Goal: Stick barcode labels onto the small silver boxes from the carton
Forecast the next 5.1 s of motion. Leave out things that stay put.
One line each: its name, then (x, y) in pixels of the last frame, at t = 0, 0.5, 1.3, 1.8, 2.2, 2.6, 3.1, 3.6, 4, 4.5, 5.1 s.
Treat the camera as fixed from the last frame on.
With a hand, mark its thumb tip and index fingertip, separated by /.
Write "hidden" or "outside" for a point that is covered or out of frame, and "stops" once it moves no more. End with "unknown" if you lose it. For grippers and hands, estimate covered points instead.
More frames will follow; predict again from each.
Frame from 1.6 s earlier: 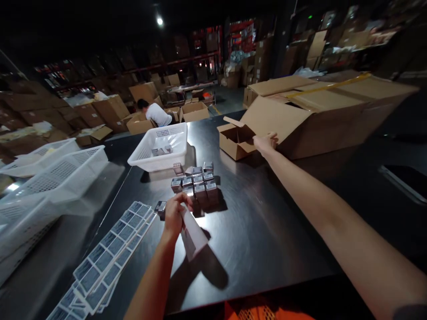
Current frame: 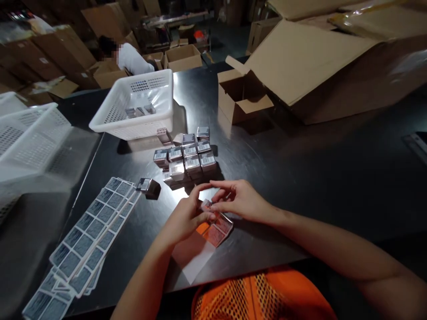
folded white label sheet: (204, 240) (206, 244) (196, 239) (200, 246) (199, 249) (211, 251) (211, 251) (211, 251) (211, 251) (211, 251) (208, 241)
small silver box: (207, 162) (207, 162) (207, 162) (207, 162) (213, 193) (226, 199) (231, 205) (230, 205) (231, 205) (215, 194) (204, 185)
dark printed label sticker: hidden hidden (200, 227) (202, 145) (225, 169) (252, 197) (236, 206) (234, 205) (234, 206) (214, 194) (203, 185)
dark patterned label sticker: hidden hidden hidden (209, 240) (210, 242) (223, 250) (223, 250) (223, 250) (223, 250) (223, 250) (218, 239)
left hand: (217, 213)/(213, 188) (212, 195)/(210, 196) (199, 188)/(197, 195) (210, 193)/(209, 203) (221, 196)/(209, 179) (225, 208)/(220, 188) (225, 213)/(223, 193) (227, 213)/(223, 194) (229, 213)/(224, 195) (218, 202)/(202, 186) (210, 194)/(193, 181)
right hand: (210, 209)/(205, 184) (211, 207)/(206, 200) (218, 229)/(208, 233) (208, 167)/(208, 154) (224, 194)/(220, 198) (266, 201)/(269, 194) (241, 202)/(245, 178) (239, 200)/(244, 180) (239, 199)/(244, 180) (233, 204)/(240, 185) (223, 228)/(217, 232)

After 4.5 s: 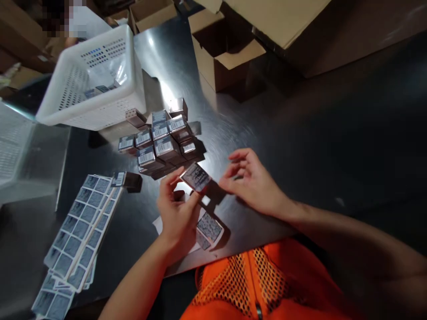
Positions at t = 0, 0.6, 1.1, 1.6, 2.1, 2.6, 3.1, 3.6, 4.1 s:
folded white label sheet: (200, 231) (194, 229) (192, 241) (192, 241) (192, 241) (192, 241) (192, 241) (178, 227) (175, 234)
small silver box: (197, 179) (183, 170) (196, 180) (217, 198) (218, 197) (217, 198) (215, 192) (238, 158) (235, 150)
dark printed label sticker: (197, 179) (183, 170) hidden hidden hidden hidden hidden hidden hidden
dark patterned label sticker: (209, 228) (203, 226) (229, 195) (222, 200) (221, 199) (220, 199) (217, 194) hidden hidden
left hand: (202, 186)/(182, 171) (192, 179)/(170, 167) (206, 190)/(188, 170) (216, 204)/(210, 182) (217, 206)/(211, 181) (215, 207)/(210, 182) (216, 202)/(205, 177) (173, 173)/(176, 174) (181, 190)/(183, 175)
right hand: (214, 188)/(224, 165) (207, 215)/(203, 219) (241, 196)/(245, 189) (227, 192)/(233, 165) (226, 190)/(235, 167) (222, 191)/(234, 168) (219, 197)/(213, 167) (216, 183)/(224, 152) (195, 207)/(200, 185)

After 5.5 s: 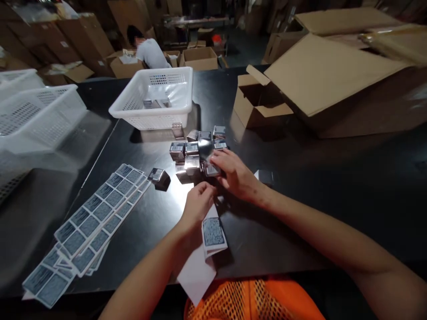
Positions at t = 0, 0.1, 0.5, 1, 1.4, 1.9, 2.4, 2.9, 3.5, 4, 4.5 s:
folded white label sheet: (206, 247) (206, 248) (217, 256) (217, 256) (217, 256) (217, 256) (217, 256) (215, 239) (217, 237) stops
small silver box: (211, 167) (219, 177) (232, 203) (232, 207) (234, 209) (234, 210) (229, 205) (211, 188) (209, 185) stops
dark printed label sticker: hidden hidden (259, 191) (248, 204) (242, 206) (242, 207) (231, 204) (214, 188) (211, 185) stops
dark patterned label sticker: (213, 232) (215, 236) (223, 251) (223, 251) (223, 251) (223, 251) (223, 251) (224, 228) stops
left hand: (216, 189)/(215, 193) (224, 191)/(219, 186) (232, 208)/(232, 187) (226, 211)/(234, 191) (231, 213)/(235, 194) (232, 213)/(234, 194) (230, 209)/(228, 190) (220, 194)/(208, 176) stops
right hand: (218, 174)/(204, 166) (224, 188)/(214, 186) (266, 200)/(273, 196) (253, 199)/(252, 185) (247, 203)/(251, 181) (247, 204)/(251, 182) (243, 200)/(254, 182) (227, 221)/(222, 216) (231, 220)/(221, 219) (227, 217)/(220, 214) (233, 217)/(223, 217)

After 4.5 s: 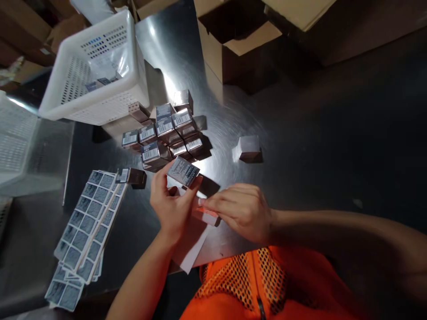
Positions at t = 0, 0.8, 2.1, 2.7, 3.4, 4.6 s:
folded white label sheet: (197, 229) (204, 245) stops
small silver box: (183, 172) (207, 183) (218, 188) (282, 127) (266, 145) (250, 193)
dark printed label sticker: (183, 172) (199, 184) hidden hidden hidden hidden
dark patterned label sticker: (207, 214) (229, 181) (222, 189) (283, 127) hidden (250, 195)
left hand: (196, 176)/(177, 163) (212, 195)/(195, 166) (217, 200)/(208, 178) (217, 201)/(207, 169) (217, 195)/(213, 181) unknown
right hand: (212, 205)/(202, 206) (231, 173)/(240, 146) (222, 183)/(238, 154) (280, 131)/(272, 118) (256, 160)/(239, 147) (247, 200)/(225, 158)

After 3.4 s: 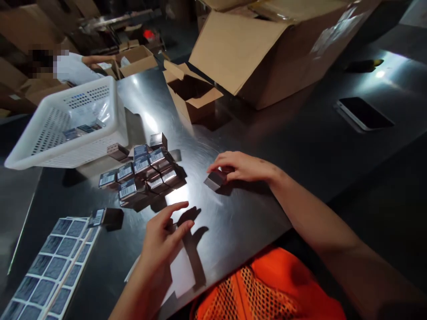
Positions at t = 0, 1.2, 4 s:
folded white label sheet: (175, 269) (175, 269) (180, 239)
small silver box: (215, 180) hidden (312, 128)
small silver box: (225, 169) (216, 209) (326, 127)
right hand: (220, 182)/(206, 173) (212, 217)/(196, 183) (296, 138)/(302, 132)

